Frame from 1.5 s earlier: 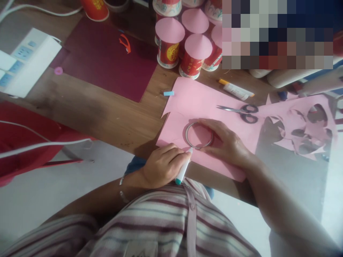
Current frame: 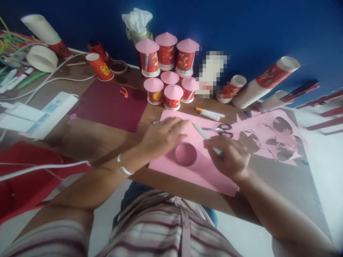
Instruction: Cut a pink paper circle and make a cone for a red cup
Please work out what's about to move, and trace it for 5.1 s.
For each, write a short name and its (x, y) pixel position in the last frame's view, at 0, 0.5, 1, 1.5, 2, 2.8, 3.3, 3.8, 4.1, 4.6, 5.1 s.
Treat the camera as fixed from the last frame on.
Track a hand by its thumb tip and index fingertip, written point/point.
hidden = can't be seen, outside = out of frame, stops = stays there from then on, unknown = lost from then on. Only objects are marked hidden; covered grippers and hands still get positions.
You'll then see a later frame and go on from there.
white marker with teal end: (207, 139) (207, 126) (208, 127) (204, 129) (205, 128) (212, 119) (213, 123) stops
light blue marker cap: (156, 122) (162, 122) (175, 122) (181, 128) (189, 127) (199, 115) stops
thin tape ring: (185, 154) (185, 154) (185, 154) (185, 154) (185, 154) (185, 154) (186, 150) (205, 134) (181, 145) (154, 133) (136, 125)
left hand: (183, 133)/(186, 123) (164, 124)/(164, 123) (173, 122)/(174, 122) (180, 128)/(181, 127) (184, 125)/(184, 128) (182, 134)/(182, 133) (167, 142)/(172, 137) (177, 139)/(175, 134) (178, 143)/(173, 139) unknown
right hand: (208, 144)/(201, 141) (211, 125)/(209, 125) (211, 127)/(208, 127) (206, 130)/(202, 129) (207, 127)/(203, 130) (215, 120)/(214, 118) (195, 158)/(192, 159) (208, 146)/(204, 148) (192, 159)/(182, 158) (201, 167)/(196, 172) (203, 168)/(198, 173)

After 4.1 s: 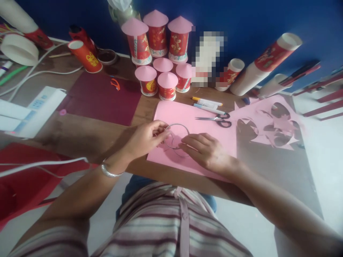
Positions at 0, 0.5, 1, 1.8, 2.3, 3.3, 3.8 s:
thin tape ring: (177, 136) (150, 125) (130, 118) (129, 116) (129, 115) (129, 115) hidden
pink paper sheet with traced circle: (194, 138) (194, 138) (194, 138) (194, 137) (191, 137) (184, 142) (162, 138)
black-handled scissors: (215, 119) (215, 119) (215, 119) (215, 119) (215, 119) (211, 126) (220, 123)
right hand: (189, 149)/(180, 149) (199, 157)/(194, 162) (201, 157)/(196, 163) (203, 154)/(201, 158) (204, 164)/(201, 168) (225, 124)/(218, 124) (224, 124)/(218, 122)

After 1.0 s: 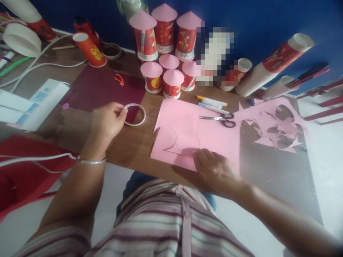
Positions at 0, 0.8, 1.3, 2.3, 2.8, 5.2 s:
pink paper sheet with traced circle: (197, 136) (199, 136) (196, 135) (188, 140) (167, 136) hidden
black-handled scissors: (219, 119) (219, 119) (219, 119) (215, 125) (224, 123) (223, 116)
left hand: (125, 110)/(126, 110) (130, 110)/(129, 108) (184, 133)/(174, 142) (178, 146)/(159, 148) (158, 150)/(144, 158) unknown
right hand: (205, 156)/(199, 162) (207, 153)/(205, 157) (208, 163)/(205, 167) (229, 124)/(222, 124) (228, 124)/(222, 122) (213, 128)/(204, 126)

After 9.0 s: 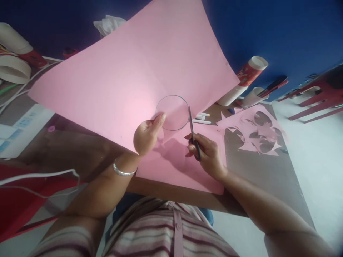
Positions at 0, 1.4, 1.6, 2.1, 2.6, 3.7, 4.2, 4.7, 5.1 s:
pink paper sheet with traced circle: hidden (149, 74) (149, 75) (150, 81) (150, 80) hidden (153, 77) (155, 79) (156, 79)

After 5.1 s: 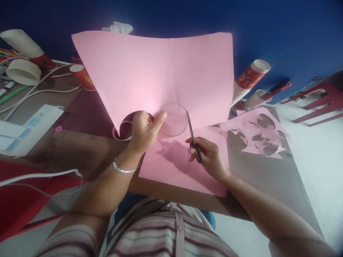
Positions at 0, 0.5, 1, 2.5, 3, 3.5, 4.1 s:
pink paper sheet with traced circle: (161, 81) (161, 83) (163, 85) (170, 90) (171, 91) stops
left hand: (172, 114)/(144, 132) (170, 114)/(143, 131) (169, 116)/(143, 131) (172, 119)/(145, 131) (172, 119)/(146, 131) (172, 119)/(145, 131) (167, 116)/(144, 124)

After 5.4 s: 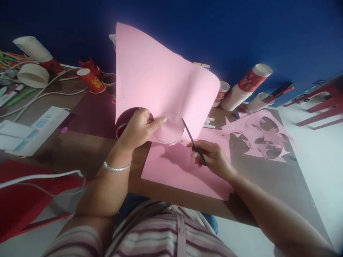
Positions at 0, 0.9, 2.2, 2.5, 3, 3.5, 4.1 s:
pink paper sheet with traced circle: (165, 87) (170, 89) (176, 92) stops
left hand: (170, 119)/(142, 126) (168, 122)/(144, 127) (168, 125)/(146, 127) (168, 125)/(145, 128) (166, 126)/(144, 129) stops

